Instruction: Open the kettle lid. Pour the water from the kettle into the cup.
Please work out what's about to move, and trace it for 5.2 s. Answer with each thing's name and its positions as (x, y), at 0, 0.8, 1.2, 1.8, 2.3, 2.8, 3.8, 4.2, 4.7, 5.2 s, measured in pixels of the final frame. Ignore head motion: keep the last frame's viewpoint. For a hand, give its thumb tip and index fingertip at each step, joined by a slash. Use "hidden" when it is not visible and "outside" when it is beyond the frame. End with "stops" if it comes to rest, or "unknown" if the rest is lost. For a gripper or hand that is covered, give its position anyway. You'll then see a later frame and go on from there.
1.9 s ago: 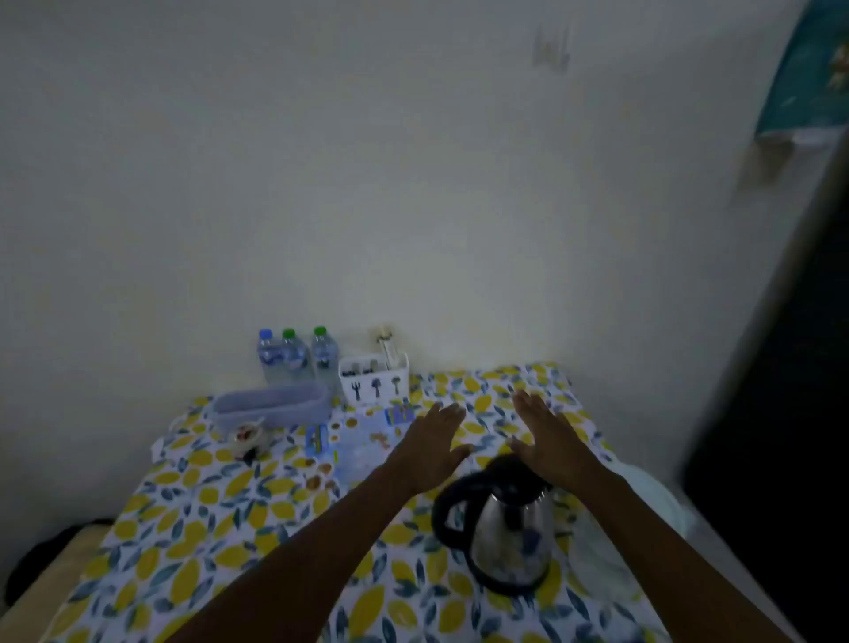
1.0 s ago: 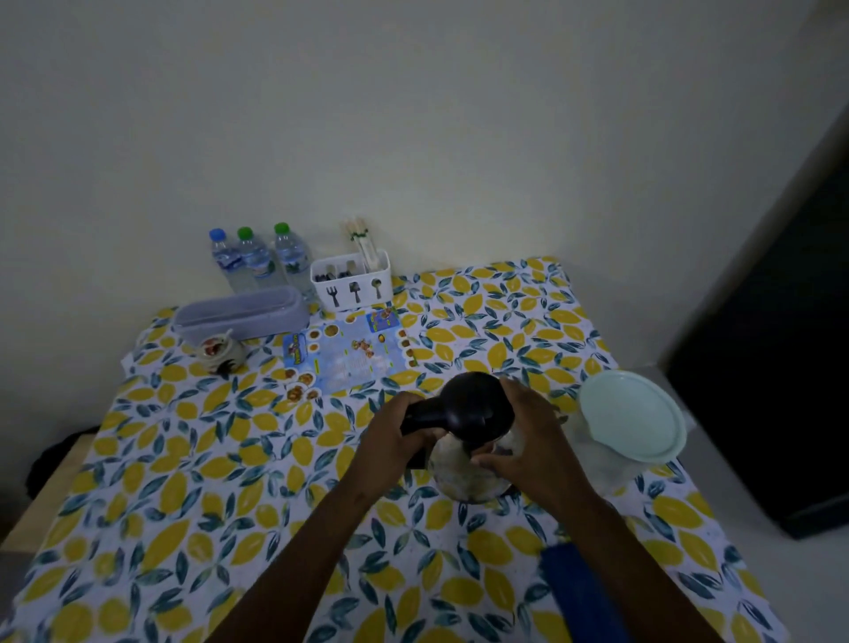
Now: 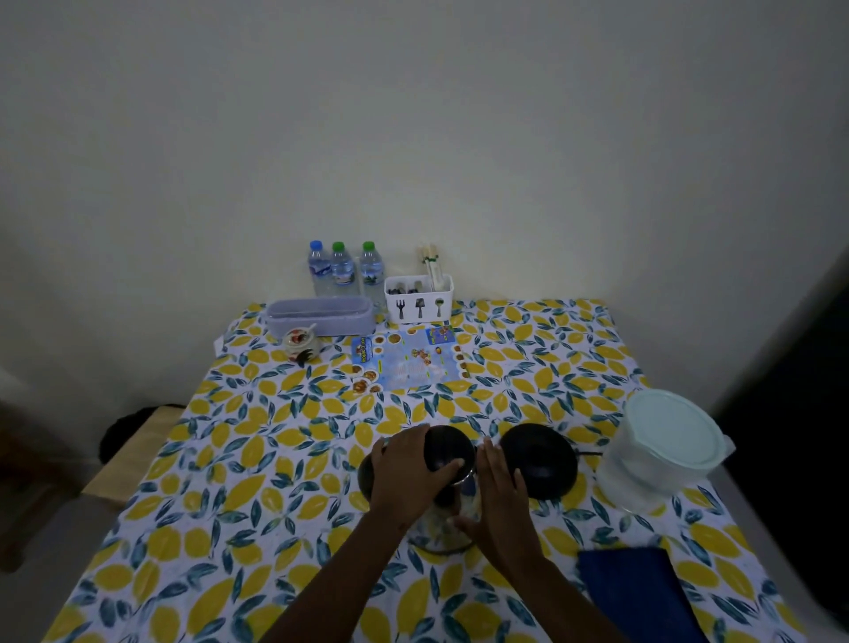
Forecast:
clear plastic pitcher with mint lid: (659, 451) (659, 451) (659, 451) (659, 451) (660, 444) (653, 452) (549, 451) (530, 450) (530, 441) (533, 434)
left hand: (457, 457)/(426, 423) (350, 442)/(357, 432) (444, 445)/(438, 410) (650, 466)/(647, 433) (713, 481)/(692, 421) (699, 485)/(694, 424) (592, 491)/(585, 406) (552, 484)/(537, 396) (555, 480)/(508, 396) (554, 470)/(503, 394)
right hand: (448, 512)/(475, 444) (445, 510)/(482, 445) (515, 523)/(538, 481) (742, 508)/(743, 493) (720, 434)/(703, 456) (708, 447)/(722, 483) (602, 421)/(617, 457) (563, 395)/(586, 427) (536, 384)/(576, 404) (531, 381)/(570, 397)

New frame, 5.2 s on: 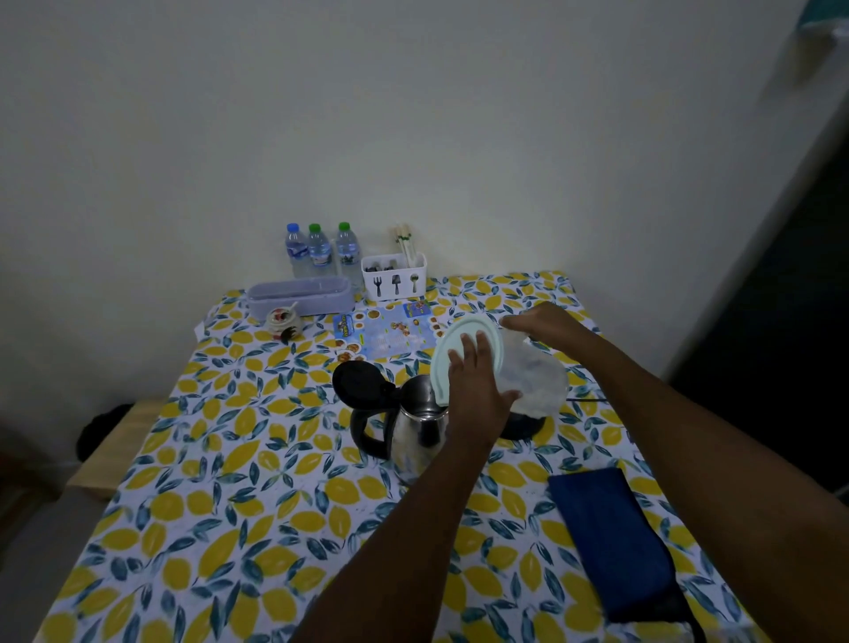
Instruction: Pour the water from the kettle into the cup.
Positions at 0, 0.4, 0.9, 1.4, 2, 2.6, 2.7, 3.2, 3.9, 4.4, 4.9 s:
clear plastic pitcher with mint lid: (503, 370) (503, 367) (502, 368) (504, 368) (503, 368) (519, 386) (530, 394) (593, 399) (603, 381) (613, 379) (617, 385)
left hand: (522, 394)/(475, 335) (523, 389)/(474, 332) (522, 387)/(471, 331) (524, 389)/(471, 333) (522, 390)/(471, 333) (539, 413)/(519, 345) (549, 418)/(537, 351) (612, 425)/(618, 363) (628, 400)/(633, 356) (628, 402)/(633, 367) (534, 448)/(533, 419)
right hand: (499, 322)/(531, 332) (496, 319)/(527, 331) (495, 319)/(526, 331) (494, 319)/(526, 328) (495, 318)/(528, 330) (544, 342)/(564, 366) (561, 351)/(577, 374) (637, 372)/(651, 393) (651, 356)/(650, 369) (663, 384)/(667, 373) (552, 465)/(581, 418)

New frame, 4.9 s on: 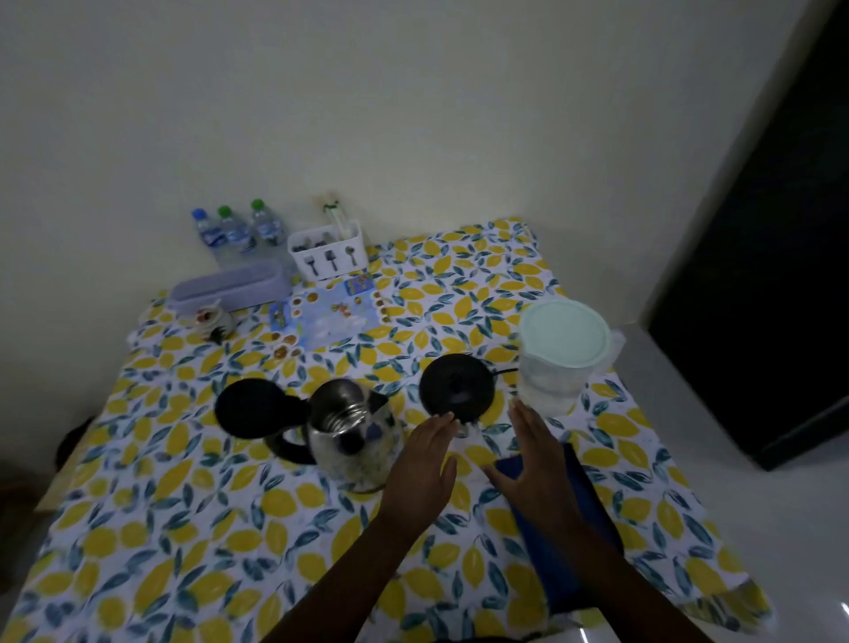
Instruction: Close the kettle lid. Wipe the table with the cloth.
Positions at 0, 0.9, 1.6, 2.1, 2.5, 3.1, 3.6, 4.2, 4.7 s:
dark blue cloth: (562, 530) (562, 530) (562, 530) (564, 522) (563, 523) (521, 486) (346, 386) (341, 412) (377, 396)
left hand: (456, 451)/(455, 416) (285, 431)/(251, 385) (367, 432)/(355, 391) (448, 505)/(454, 471) (486, 517)/(492, 487) (446, 475)/(450, 448) (300, 420)/(285, 403) (296, 416)/(293, 415) (329, 406)/(311, 414)
right hand: (480, 464)/(512, 407) (362, 477)/(379, 406) (401, 480)/(417, 416) (505, 515)/(523, 468) (531, 528)/(541, 487) (509, 486)/(508, 454) (336, 377)/(329, 349) (321, 394)/(331, 374) (350, 369)/(358, 376)

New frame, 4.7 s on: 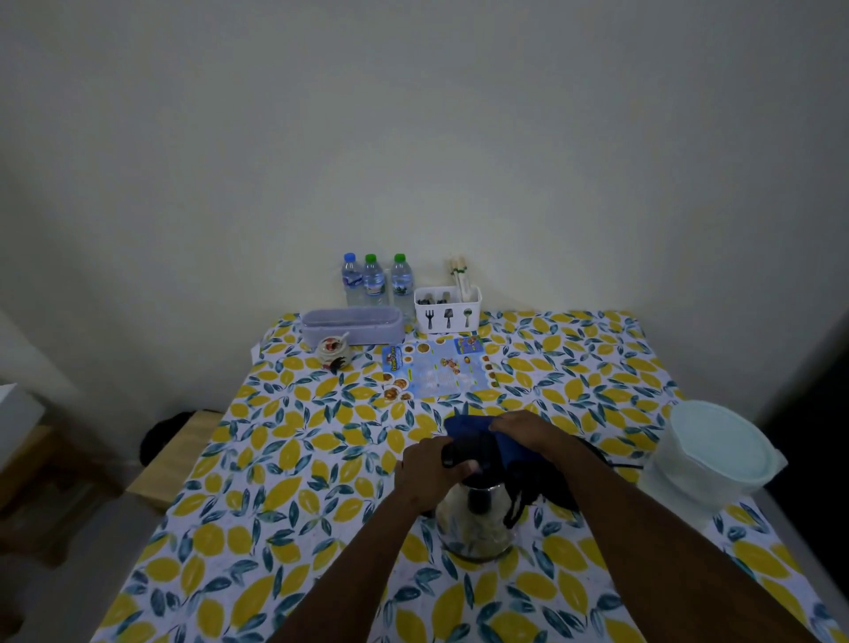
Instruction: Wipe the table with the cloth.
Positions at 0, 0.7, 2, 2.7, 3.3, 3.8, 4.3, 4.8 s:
steel electric kettle with black lid and handle: (474, 499) (468, 492) (452, 441) (447, 431) stops
dark blue cloth: (507, 460) (508, 505) (540, 529) (519, 534) (478, 578) (456, 601) (515, 538) (487, 611)
left hand: (477, 459)/(452, 463) (472, 463)/(452, 444) (418, 430)/(416, 429) (410, 562)/(389, 516) (394, 636)/(371, 562) outside/(363, 574) outside/(361, 577) outside/(361, 576)
right hand: (492, 427)/(494, 435) (521, 495)/(521, 487) (515, 542)/(541, 502) (493, 532)/(496, 502) (470, 597)/(452, 569) (446, 630)/(429, 597) (499, 536)/(495, 507) (484, 620)/(467, 584)

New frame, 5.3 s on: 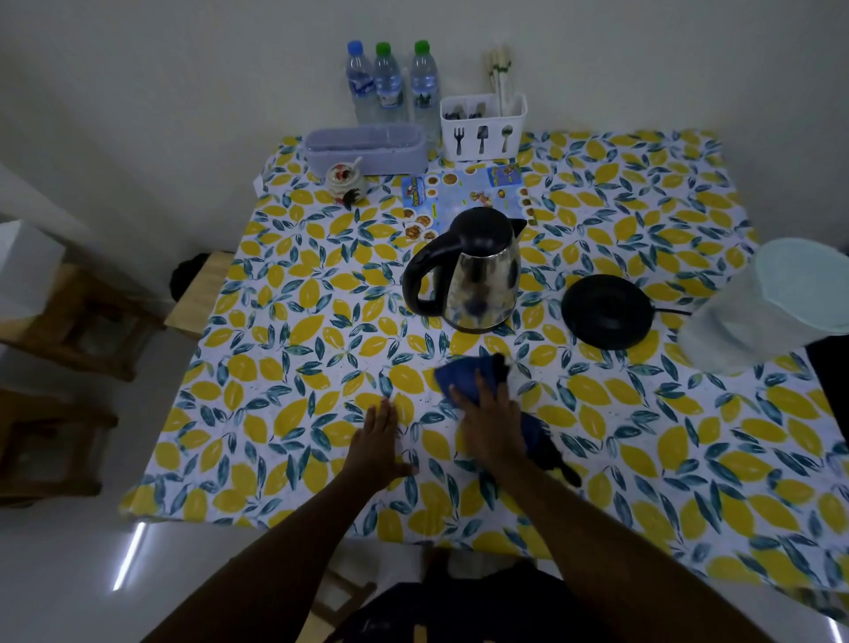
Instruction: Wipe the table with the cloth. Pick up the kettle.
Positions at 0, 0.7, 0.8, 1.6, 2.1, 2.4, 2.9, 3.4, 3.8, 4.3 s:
steel electric kettle with black lid and handle: (478, 270) (478, 270) (478, 270) (478, 270) (478, 270) (478, 270) (474, 277) (479, 276) (574, 263) (620, 283)
dark blue cloth: (497, 408) (540, 393) (514, 423) (662, 479) (661, 480) (628, 437) stops
left hand: (418, 469)/(390, 402) (418, 469)/(390, 403) (419, 469)/(390, 403) (532, 477)/(529, 425) (549, 469)/(543, 420) (516, 392)/(503, 357) (451, 265)/(433, 237) (456, 257)/(457, 252) (558, 233)/(557, 224) (618, 244)/(612, 232)
right hand: (468, 418)/(458, 385) (507, 403)/(507, 367) (484, 435)/(476, 398) (648, 473)/(667, 455) (647, 457)/(640, 447) (577, 376)/(579, 338) (487, 273)/(492, 210) (492, 276)/(502, 209) (592, 267)/(627, 192) (645, 283)/(684, 220)

